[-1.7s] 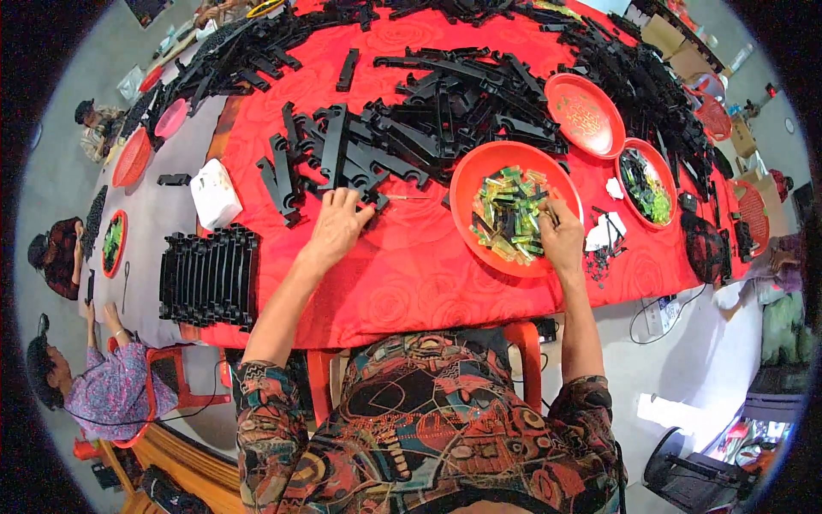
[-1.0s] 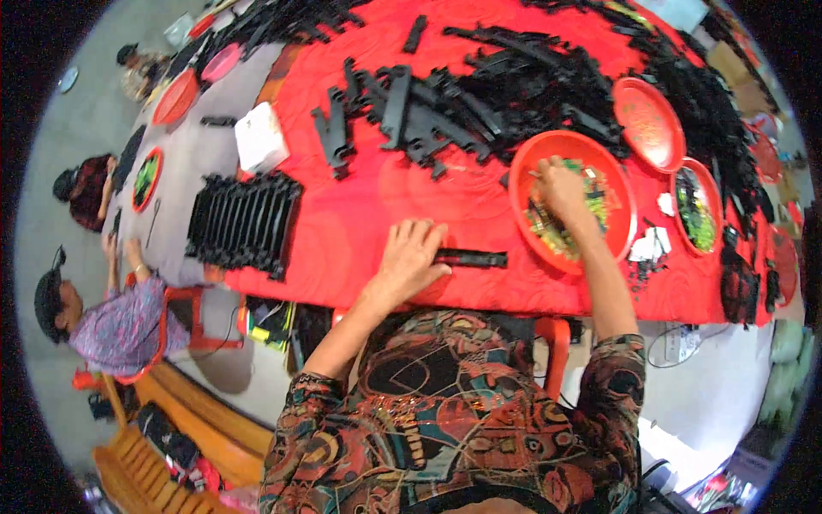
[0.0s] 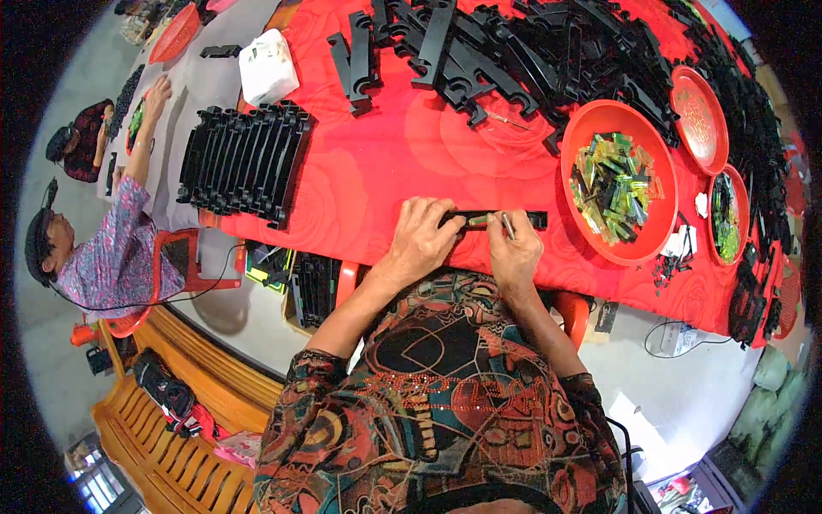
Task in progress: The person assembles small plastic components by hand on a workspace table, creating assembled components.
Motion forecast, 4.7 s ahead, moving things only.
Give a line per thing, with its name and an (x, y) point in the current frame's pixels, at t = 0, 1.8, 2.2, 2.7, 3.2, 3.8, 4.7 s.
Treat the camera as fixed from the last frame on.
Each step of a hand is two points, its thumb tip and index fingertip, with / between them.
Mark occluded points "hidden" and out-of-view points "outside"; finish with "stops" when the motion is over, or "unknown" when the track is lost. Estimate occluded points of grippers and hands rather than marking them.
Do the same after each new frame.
thin metal hand tool: (507, 226) (522, 235) (495, 227) hidden hidden (625, 178) hidden
right hand: (493, 217)/(501, 220) (553, 212)/(535, 188) (517, 200)/(492, 194) (522, 199)/(495, 196) (505, 207)/(485, 204) (613, 163)/(612, 159) (602, 143)/(602, 146)

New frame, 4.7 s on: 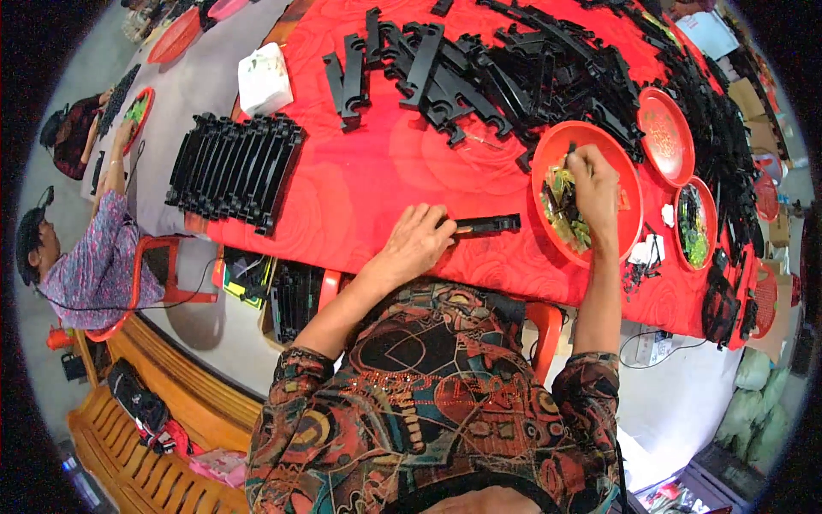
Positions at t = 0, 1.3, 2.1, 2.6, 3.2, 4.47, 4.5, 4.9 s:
small dark plastic strip: (569, 154) (460, 261) (459, 252) (460, 232) stops
thin metal hand tool: hidden (494, 266) (501, 253) (501, 229) (491, 228) (489, 235) stops
left hand: (446, 238)/(448, 228) (450, 255)/(448, 250) (445, 255)/(445, 245) (431, 249)/(425, 224) (449, 234)/(437, 220) (450, 241)/(433, 229) stops
right hand: (570, 159)/(570, 162) (468, 262)/(471, 267) (475, 247)/(478, 255) (478, 226)/(485, 234) stops

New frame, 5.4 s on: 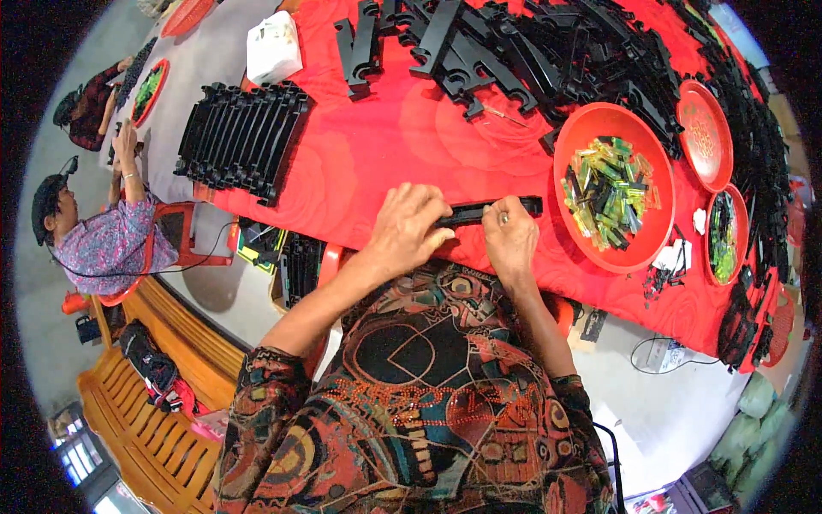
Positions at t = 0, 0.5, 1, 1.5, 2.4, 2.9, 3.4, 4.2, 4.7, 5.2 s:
long black plastic housing: (473, 212) (475, 211) (474, 213) (480, 213) (490, 215) (490, 216) (484, 218) (489, 215) (488, 215) (466, 213)
small dark plastic strip: (470, 215) (473, 214) (472, 215) (479, 216) (491, 219) (489, 220) (486, 221) (490, 217) (491, 218) hidden
left hand: (447, 234)/(444, 211) (449, 226)/(458, 213) (448, 227)/(454, 215) (454, 230)/(462, 216) (460, 230)/(474, 219) (461, 231)/(473, 220) (460, 232)/(474, 220) (469, 226)/(476, 215) (464, 224)/(474, 215) (450, 218)/(460, 210)
right hand: (488, 208)/(497, 212) (491, 205)/(500, 209) (491, 205)/(501, 215) (497, 210)/(506, 218) (542, 198)/(528, 178) (544, 197)/(530, 183) (539, 193)/(524, 187) (540, 191)/(529, 182) (540, 189)/(524, 182) (519, 186)/(507, 178)

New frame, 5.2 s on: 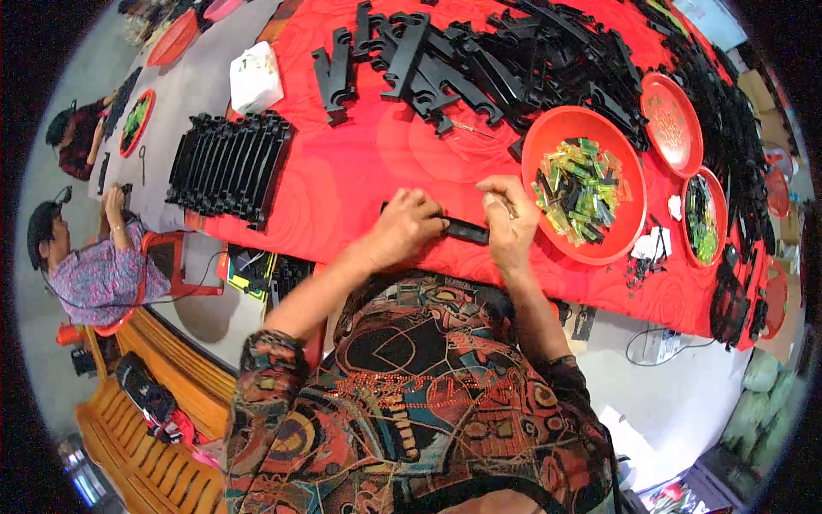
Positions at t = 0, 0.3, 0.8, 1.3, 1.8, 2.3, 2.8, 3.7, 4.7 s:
long black plastic housing: (447, 225) (433, 208) (422, 208) (425, 214) (428, 220) (425, 219) (425, 219) (430, 219) (434, 212)
thin metal hand tool: hidden hidden hidden (486, 252) (453, 217) (447, 219) (445, 220) (456, 215) hidden
left hand: (432, 231)/(441, 222) (423, 213)/(434, 210) (425, 216)/(409, 212) (418, 214)/(415, 209) (410, 234)/(415, 219) (409, 232)/(417, 218) (412, 233)/(419, 220) (410, 232)/(423, 217) (420, 226)/(426, 215)
right hand: (493, 193)/(482, 187) (462, 224)/(472, 224) (439, 241)/(449, 246) (520, 228)/(505, 218) (490, 181)/(470, 182) (477, 179)/(455, 191) (477, 172)/(455, 186) (490, 168)/(470, 183) (494, 181)/(480, 190)

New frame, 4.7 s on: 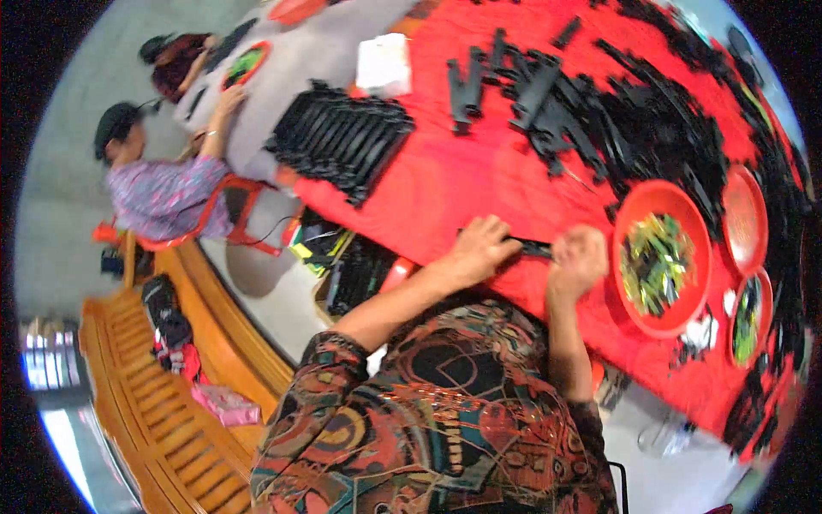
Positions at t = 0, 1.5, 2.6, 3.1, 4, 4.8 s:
long black plastic housing: (520, 245) (291, 116) (284, 119) stops
long black plastic housing: (473, 87) (473, 87) (440, 73) (526, 251) (534, 254) (533, 253)
left hand: (502, 255)/(511, 246) (295, 134)/(290, 128) (430, 87)/(426, 82) (501, 243)/(506, 235) (496, 258)/(506, 234) (498, 260)/(507, 227)
right hand: (584, 231)/(570, 236) (516, 263)/(507, 274) (541, 279)/(531, 283) (635, 289)/(631, 287) (652, 248)/(657, 254) (630, 229)/(635, 215)

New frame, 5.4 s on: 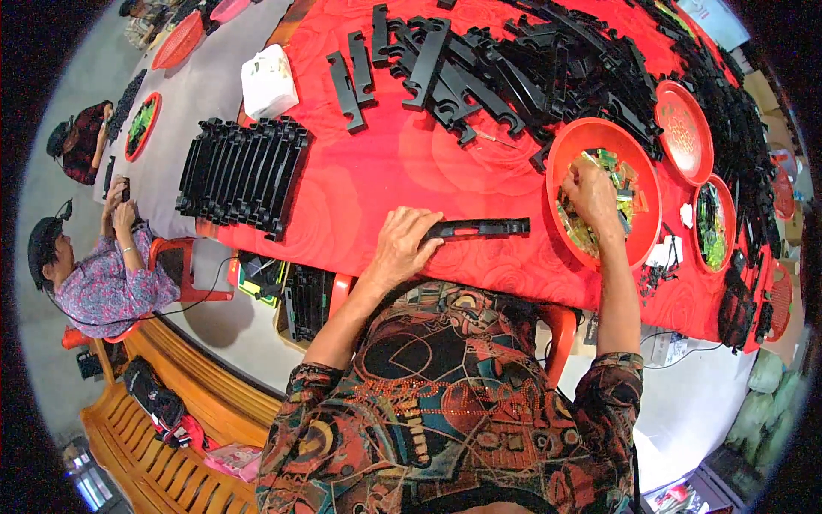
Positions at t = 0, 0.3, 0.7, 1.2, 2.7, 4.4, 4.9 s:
small translucent yellow strip: hidden hidden hidden (514, 214) (465, 235) stops
right hand: (570, 178)/(575, 176) (564, 182)/(566, 177) (567, 182)/(566, 177) (529, 198)/(539, 207) (481, 231)/(486, 234) (548, 240)/(546, 214) (569, 198)/(574, 192)

